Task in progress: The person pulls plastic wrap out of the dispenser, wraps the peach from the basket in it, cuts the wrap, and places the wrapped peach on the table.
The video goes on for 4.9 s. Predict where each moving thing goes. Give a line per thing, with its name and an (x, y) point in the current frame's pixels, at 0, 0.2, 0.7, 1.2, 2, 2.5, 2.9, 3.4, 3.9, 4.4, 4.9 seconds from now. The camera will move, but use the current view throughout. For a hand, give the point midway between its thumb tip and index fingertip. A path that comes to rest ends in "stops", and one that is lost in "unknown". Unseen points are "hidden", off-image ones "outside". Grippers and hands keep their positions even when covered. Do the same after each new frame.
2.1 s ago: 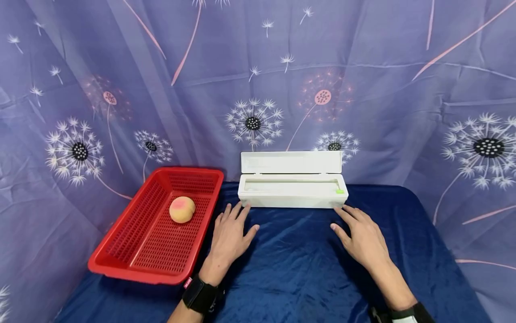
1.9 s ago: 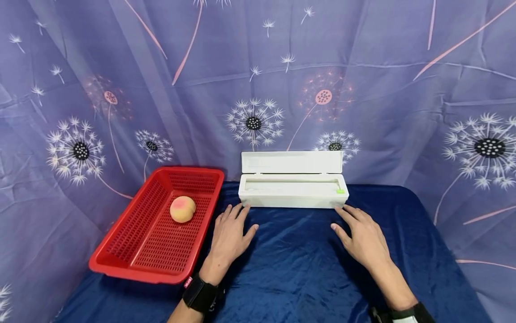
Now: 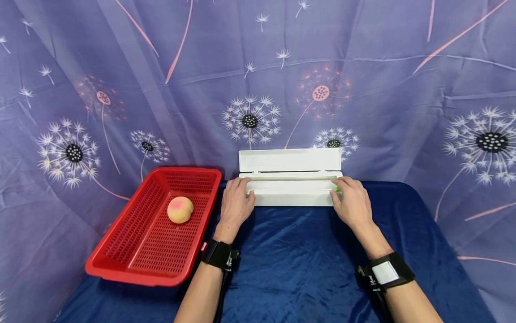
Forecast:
clear plastic wrap: (290, 186) (290, 186) (290, 184) (290, 184) (290, 182) (290, 181) (290, 180) (290, 178) (291, 177) stops
left hand: (254, 185) (253, 186) (253, 187) (251, 183) (249, 181) (249, 180) (248, 178) (248, 177) (248, 173) stops
right hand: (335, 186) (334, 185) (334, 185) (334, 183) (336, 180) (336, 179) (337, 177) (338, 176) (339, 172) (339, 169) (339, 167)

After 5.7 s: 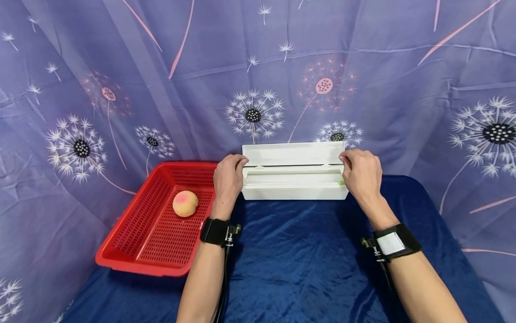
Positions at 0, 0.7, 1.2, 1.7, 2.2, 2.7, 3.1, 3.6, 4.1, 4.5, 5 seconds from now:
left hand: (250, 159) (248, 156) (248, 154) (247, 153) (246, 151) (246, 150) (245, 149) (244, 147) (244, 145) stops
right hand: (344, 157) (345, 153) (346, 152) (347, 150) (348, 147) (349, 145) (349, 143) (350, 141) (351, 139) stops

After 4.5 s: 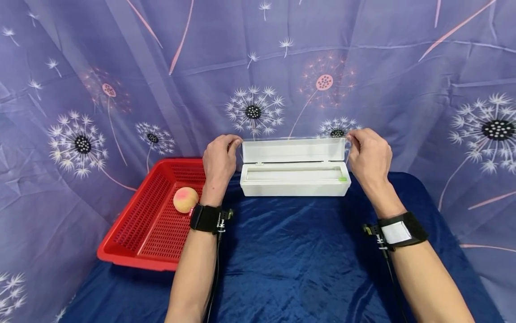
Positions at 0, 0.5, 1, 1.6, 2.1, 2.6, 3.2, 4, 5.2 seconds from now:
left hand: (243, 140) (242, 139) (241, 138) (241, 135) (240, 135) (239, 133) (237, 133) (235, 131) (233, 128)
right hand: (352, 134) (352, 133) (354, 132) (355, 130) (356, 128) (357, 127) (358, 124) (360, 121) (364, 119)

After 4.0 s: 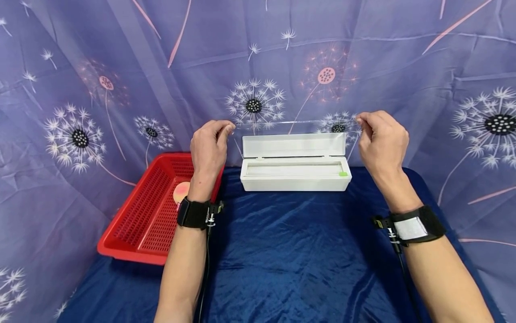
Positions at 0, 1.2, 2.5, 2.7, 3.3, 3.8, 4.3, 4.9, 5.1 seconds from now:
left hand: (235, 126) (234, 123) (233, 122) (232, 121) (232, 120) (232, 117) stops
right hand: (363, 116) (367, 114) (370, 112) (370, 111) (371, 110) (372, 108) stops

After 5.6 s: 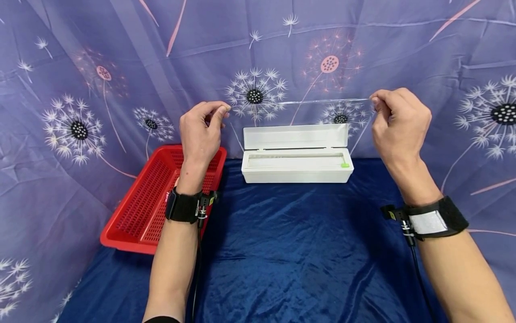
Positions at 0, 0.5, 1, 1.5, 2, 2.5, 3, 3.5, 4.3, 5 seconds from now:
left hand: (229, 106) (230, 105) (229, 104) (229, 101) (228, 101) (228, 100) (228, 98) (227, 97) (223, 96) (222, 94)
right hand: (381, 94) (380, 93) (381, 93) (382, 91) (384, 91) (385, 90) (386, 88) (387, 85) (386, 79) (389, 76)

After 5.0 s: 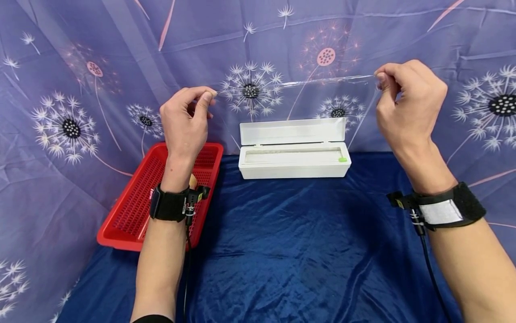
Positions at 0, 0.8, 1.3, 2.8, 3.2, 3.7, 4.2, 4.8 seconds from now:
clear plastic wrap: (295, 116) (297, 114) (297, 113) (300, 121) (300, 134) (298, 152) (302, 178) (301, 200)
left hand: (216, 90) (215, 86) (215, 83) (209, 99) (209, 117) (209, 143) (223, 185) (241, 226)
right hand: (386, 69) (391, 65) (395, 64) (407, 81) (409, 104) (405, 137) (394, 180) (375, 219)

